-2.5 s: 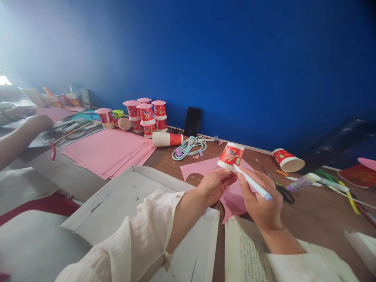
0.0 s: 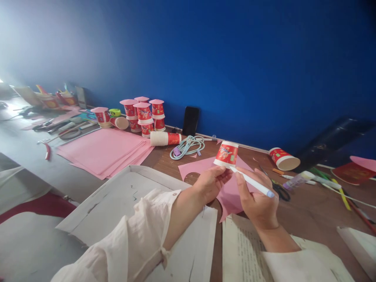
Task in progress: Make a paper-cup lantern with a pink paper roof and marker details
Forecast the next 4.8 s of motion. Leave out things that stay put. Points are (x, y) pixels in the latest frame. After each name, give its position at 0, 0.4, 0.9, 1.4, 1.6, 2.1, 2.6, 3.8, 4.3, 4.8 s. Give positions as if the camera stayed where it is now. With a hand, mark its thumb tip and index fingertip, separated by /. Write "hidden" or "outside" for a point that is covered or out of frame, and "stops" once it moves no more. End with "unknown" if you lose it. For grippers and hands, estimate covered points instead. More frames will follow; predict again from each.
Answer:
red patterned paper cup: (227, 154) (230, 157) (234, 159) (234, 159) (234, 160) (236, 161) (234, 160) (232, 162) stops

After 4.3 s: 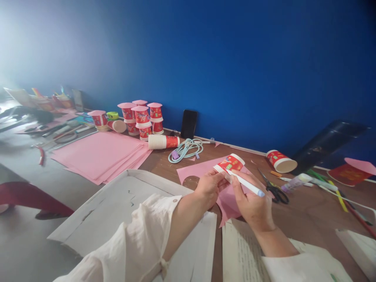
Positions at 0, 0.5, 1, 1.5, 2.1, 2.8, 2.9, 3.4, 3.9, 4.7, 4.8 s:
left hand: (228, 171)/(227, 168) (227, 170)/(227, 167) (224, 169)/(226, 166) (222, 169)/(224, 166) stops

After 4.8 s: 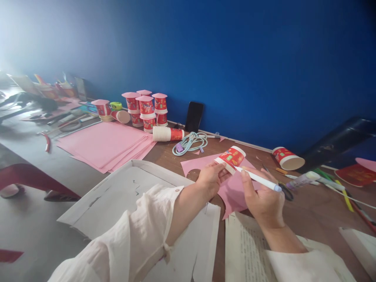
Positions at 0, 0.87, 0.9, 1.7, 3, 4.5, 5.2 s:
red patterned paper cup: (231, 159) (239, 158) (240, 158) (231, 157) stops
white marker with light blue end: (258, 178) (270, 178) (269, 177) (266, 179) (253, 181) (258, 180) (254, 180)
left hand: (227, 162)/(229, 159) (229, 161)/(232, 159) (229, 162)/(234, 160) (234, 166)/(231, 166) (232, 167)/(235, 165) stops
right hand: (244, 174)/(244, 168) (259, 165)/(257, 162) (258, 164)/(256, 161) (254, 173)/(257, 157) (241, 175)/(240, 165) (245, 174)/(245, 164) (242, 174)/(241, 166)

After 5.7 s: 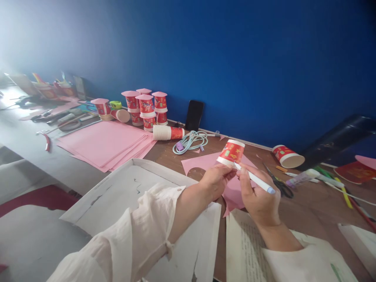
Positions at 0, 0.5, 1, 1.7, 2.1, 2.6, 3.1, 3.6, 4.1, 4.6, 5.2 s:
red patterned paper cup: (231, 153) (232, 153) (232, 153) (232, 152) (232, 151) (236, 155) (240, 158) (253, 160) (241, 154) (236, 154) (238, 154)
white marker with light blue end: (255, 178) (255, 178) (254, 179) (253, 180) (253, 179) (265, 173) (267, 177) (273, 174) (281, 172) (265, 180) (263, 178)
left hand: (234, 166)/(235, 164) (233, 164)/(235, 164) (232, 164)/(233, 163) (230, 163)/(232, 163) (230, 163)/(231, 163) (236, 165)/(239, 163) (246, 170)/(246, 170) (243, 167)/(242, 167) (238, 167)/(237, 167) (236, 166)/(236, 167) (239, 167)/(240, 167)
right hand: (242, 173)/(241, 165) (242, 173)/(240, 166) (241, 173)/(239, 167) (240, 174)/(237, 168) (240, 174)/(237, 167) (256, 158)/(253, 159) (247, 160)/(242, 164) unknown

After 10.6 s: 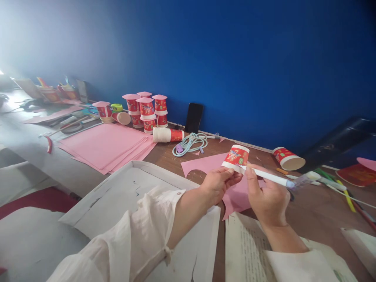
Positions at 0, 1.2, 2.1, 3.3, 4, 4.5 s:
red patterned paper cup: (236, 158) (237, 158) (239, 160) (237, 159) (242, 157) (245, 159)
white marker with light blue end: (267, 175) (267, 176) (271, 176) (271, 176) (273, 179) (272, 182)
left hand: (233, 169)/(238, 170) (232, 168)/(237, 169) (233, 168)/(239, 168) (232, 168)/(238, 168) (230, 164)/(236, 167) (242, 171)/(244, 170)

